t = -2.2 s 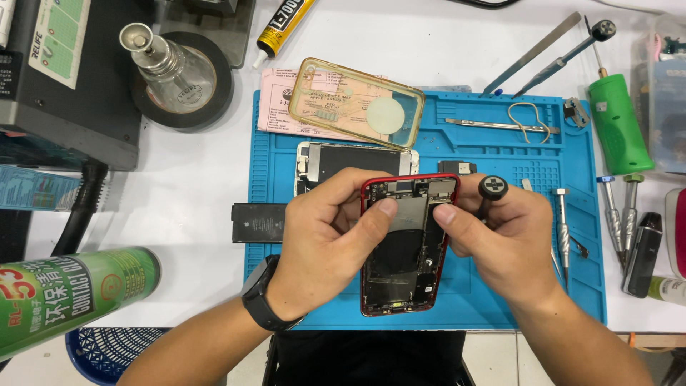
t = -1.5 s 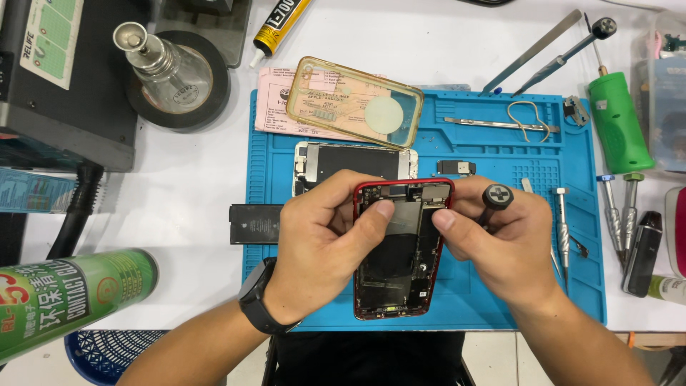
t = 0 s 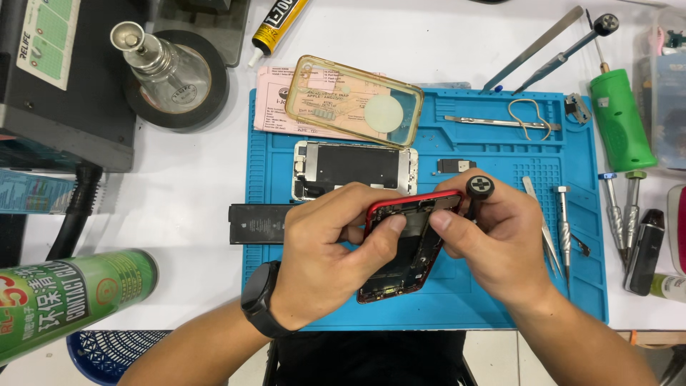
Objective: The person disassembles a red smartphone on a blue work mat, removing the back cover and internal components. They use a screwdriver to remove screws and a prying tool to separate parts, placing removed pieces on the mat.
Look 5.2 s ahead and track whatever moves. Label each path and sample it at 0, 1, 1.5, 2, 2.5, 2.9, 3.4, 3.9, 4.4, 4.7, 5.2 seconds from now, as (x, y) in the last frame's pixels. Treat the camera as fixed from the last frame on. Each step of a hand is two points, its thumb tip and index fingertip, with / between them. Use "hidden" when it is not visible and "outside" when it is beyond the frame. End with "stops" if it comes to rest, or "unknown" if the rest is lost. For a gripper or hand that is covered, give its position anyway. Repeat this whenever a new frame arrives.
red smartphone housing: (406, 248) (408, 251) (409, 250) (409, 251) (405, 251) (401, 242) (393, 227) (394, 229) (398, 239) stops
black screwdriver with cross-marked cap: (476, 198) (477, 197) (480, 197) (483, 198) (478, 197) (484, 190) (467, 190) (461, 193) (471, 189) (471, 190) (478, 191)
left hand: (399, 224)/(404, 213) (403, 226)/(406, 213) (405, 226)/(413, 212) (405, 223)/(411, 213) (396, 215)/(403, 210) (388, 198)/(395, 191) (374, 185)/(381, 170) (376, 187)/(386, 174) (387, 195)/(394, 189) (389, 198)/(395, 192) (396, 209)/(402, 206)
right hand: (436, 219)/(432, 212) (436, 221)/(436, 216) (440, 224)/(446, 223) (443, 222)/(445, 224) (439, 215)/(431, 205) (450, 207)/(437, 187) (439, 203)/(430, 201) (435, 203)/(430, 208) (438, 206)/(427, 185) (440, 208)/(427, 186) (441, 207)/(431, 191)

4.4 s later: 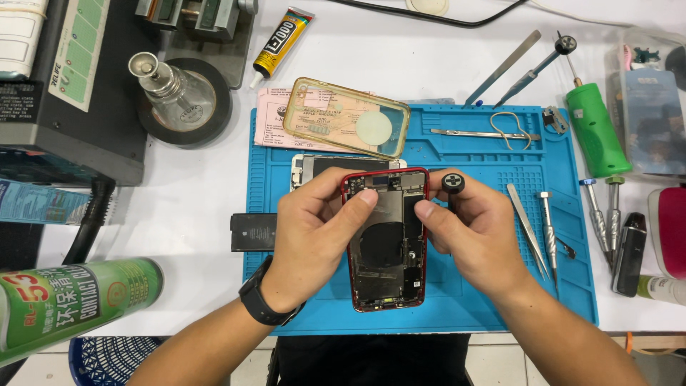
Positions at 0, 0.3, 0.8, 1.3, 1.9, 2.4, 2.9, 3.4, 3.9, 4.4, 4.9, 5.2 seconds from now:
red smartphone housing: (386, 240) (386, 243) (387, 243) (390, 245) (385, 256) (374, 240) (382, 199) (393, 222) (405, 212) (402, 215) (399, 215) (396, 212)
black screwdriver with cross-marked cap: (452, 194) (453, 195) (459, 196) (455, 196) (439, 202) (434, 203) (462, 189) (454, 202) (521, 170) (516, 179) (512, 194) (509, 197)
left hand: (373, 198)/(380, 194) (375, 201)/(382, 197) (381, 211)/(387, 209) (386, 216)/(392, 209) (396, 221)/(390, 215) (361, 189)/(358, 199) (357, 192)/(331, 134) (384, 217)/(365, 136) (383, 211)/(371, 183) (382, 209)/(370, 187) (378, 205)/(368, 191) (376, 202)/(365, 190)
right hand: (423, 210)/(413, 192) (425, 212)/(413, 192) (426, 211)/(417, 196) (423, 215)/(426, 215) (404, 223)/(411, 225) (406, 223)/(397, 210) (429, 207)/(421, 188) (425, 216)/(414, 195) (481, 179)/(460, 180) (476, 186)/(456, 182) (469, 197)/(456, 186) (466, 198)/(454, 187)

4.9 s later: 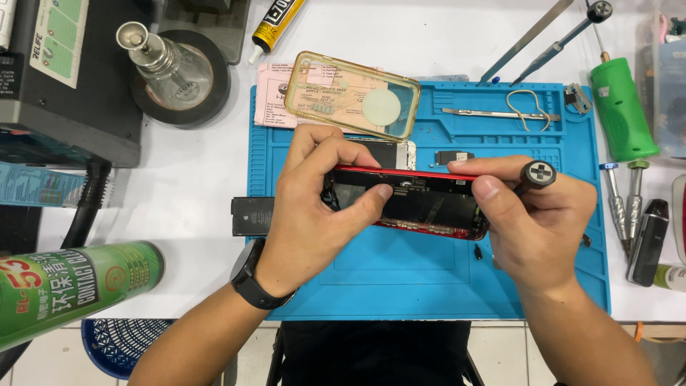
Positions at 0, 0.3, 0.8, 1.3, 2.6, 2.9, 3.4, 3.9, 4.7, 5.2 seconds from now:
black screwdriver with cross-marked cap: (532, 180) (528, 183) (525, 167) (518, 176) (516, 180) (516, 181) (513, 179) (513, 177) (500, 183) (503, 179)
left hand: (386, 191)/(374, 175) (383, 188)/(372, 175) (396, 207)/(397, 173) (392, 201)/(389, 185) (397, 205)/(394, 190) (396, 202)/(393, 190) (394, 199)/(391, 191) (396, 199)/(388, 190) (393, 206)/(382, 208) (396, 204)/(385, 207)
right hand: (484, 182)/(470, 170) (481, 184)/(467, 172) (477, 168)/(458, 164) (474, 177)/(457, 170) (473, 179)/(459, 171) (474, 179)/(458, 171) (471, 179)/(455, 172) (470, 178)/(457, 171) (461, 183)/(446, 176) (463, 179)/(445, 173)

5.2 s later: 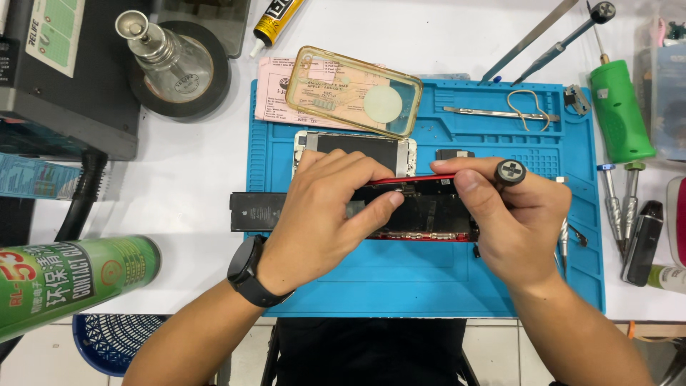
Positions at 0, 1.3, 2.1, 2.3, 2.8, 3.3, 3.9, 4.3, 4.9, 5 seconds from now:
red smartphone housing: (408, 209) (418, 200) (416, 186) (412, 186) (406, 191) stops
black screwdriver with cross-marked cap: (507, 177) (548, 176) (577, 191) (554, 204) (484, 210) (489, 210) (485, 203) (469, 201) stops
left hand: (401, 200)/(389, 203) (400, 197)/(392, 164) (383, 195)/(355, 169) (380, 191)/(357, 165) (389, 198)/(376, 178) (388, 197)/(373, 178) (391, 200)/(379, 182) (391, 198)/(379, 183) (391, 198)/(374, 177) (391, 198)/(374, 177)
right hand: (467, 176)/(449, 170) (505, 170)/(481, 168) (522, 182)/(518, 145) (494, 174)/(502, 154) (426, 190)/(448, 160) (430, 190)/(446, 162) (434, 188)/(444, 172) (435, 190)/(439, 178) (432, 190)/(441, 169) (432, 190)/(441, 170)

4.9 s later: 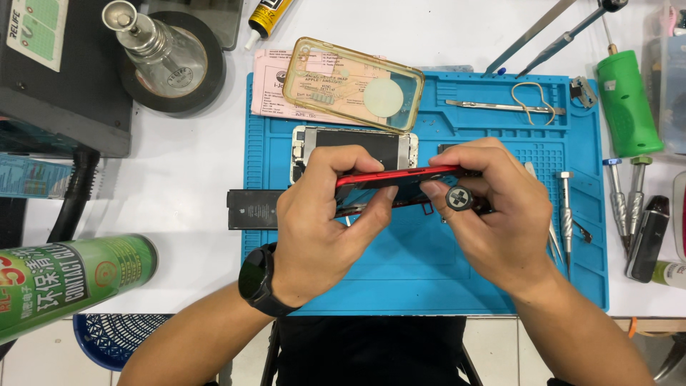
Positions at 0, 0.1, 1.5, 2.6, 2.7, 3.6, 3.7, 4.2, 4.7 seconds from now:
red smartphone housing: (404, 187) (404, 187) (408, 190) (403, 184) (399, 193) (395, 203) (397, 204) (399, 171) (381, 172)
black screwdriver with cross-marked cap: (466, 200) (466, 200) (471, 191) (450, 188) (436, 198) (424, 207) (428, 206) (485, 164) (466, 162)
left hand: (390, 196)/(372, 175) (390, 196)/(372, 174) (392, 200)/(381, 182) (397, 199)/(395, 169) (404, 201)/(394, 186) (400, 206)/(379, 212) (401, 207)/(387, 208) (410, 205)/(399, 158) (389, 190)/(384, 165)
right hand: (433, 188)/(442, 166) (433, 187)/(442, 166) (425, 191)/(435, 181) (427, 188)/(427, 179) (425, 203)/(417, 191) (425, 219)/(405, 199) (422, 215)/(408, 200) (439, 181)/(443, 167) (425, 187)/(420, 167)

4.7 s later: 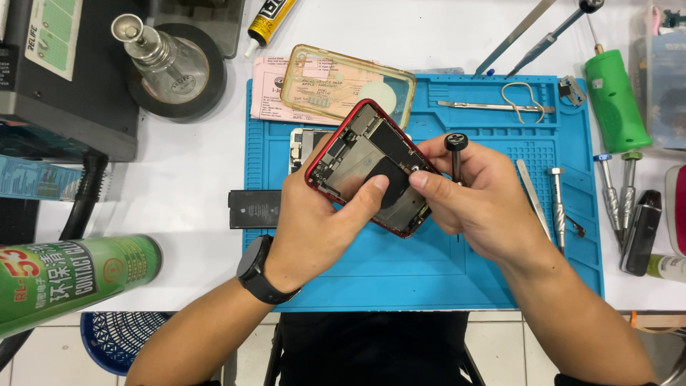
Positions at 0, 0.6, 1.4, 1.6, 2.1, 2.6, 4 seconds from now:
red smartphone housing: (374, 168) (377, 176) (369, 227) (375, 241) (376, 244) (373, 248) (376, 259)
black screwdriver with cross-marked cap: (456, 158) (446, 167) (465, 239) (443, 266) (446, 266) (440, 278) (435, 285)
left hand: (381, 183)/(377, 161) (384, 192)/(382, 157) (367, 187)/(375, 128) (372, 196)/(387, 139) (371, 201)/(399, 152) (372, 202)/(399, 150) (373, 211)/(402, 158)
right hand: (417, 182)/(412, 163) (411, 185)/(408, 181) (430, 222)/(437, 197) (430, 238)/(422, 227) (434, 222)/(411, 236) (416, 241)/(408, 239) (416, 265)/(408, 242)

